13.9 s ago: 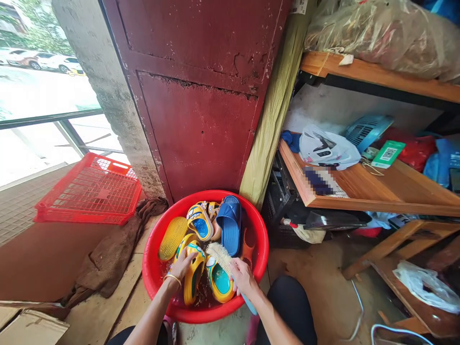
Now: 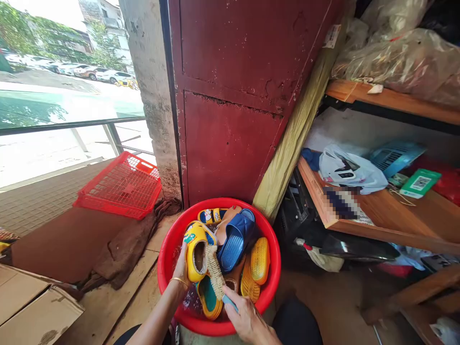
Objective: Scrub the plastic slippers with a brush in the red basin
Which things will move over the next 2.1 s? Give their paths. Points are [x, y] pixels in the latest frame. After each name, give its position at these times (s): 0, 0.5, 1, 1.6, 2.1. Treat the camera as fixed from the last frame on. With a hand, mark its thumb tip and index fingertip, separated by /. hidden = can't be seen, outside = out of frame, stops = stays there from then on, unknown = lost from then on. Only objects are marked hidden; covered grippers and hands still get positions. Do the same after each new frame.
scrub brush with pale bristles: [215, 271] [212, 272] [211, 279] [226, 262] [222, 285]
yellow child's clog slipper: [196, 249] hidden hidden [207, 250] [203, 255]
right hand: [226, 301]/[221, 285] [214, 280]/[210, 269] [222, 291]/[210, 281] [241, 286]/[230, 270] [244, 309]/[229, 297]

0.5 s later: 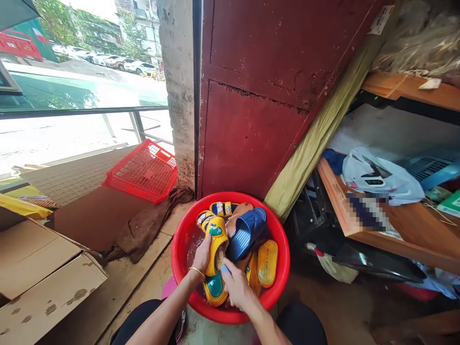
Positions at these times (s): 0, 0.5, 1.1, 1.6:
scrub brush with pale bristles: [222, 263] [221, 269] [236, 255] [232, 277]
right hand: [224, 271]/[221, 259] [231, 283]/[220, 271] [250, 281]/[239, 264] [252, 303]/[238, 289]

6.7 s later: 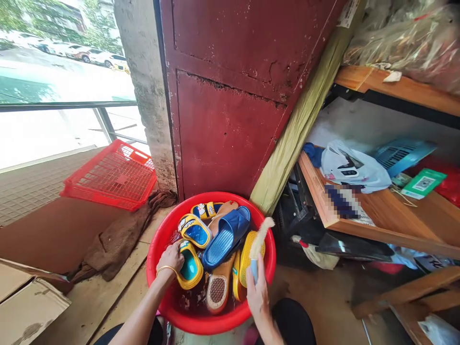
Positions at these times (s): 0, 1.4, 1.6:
scrub brush with pale bristles: [259, 241] hidden [225, 230]
yellow cartoon slipper with teal insole: [188, 265] [205, 257] [209, 256]
left hand: [177, 256]/[182, 244] [198, 241]/[210, 237] [208, 245]/[213, 237]

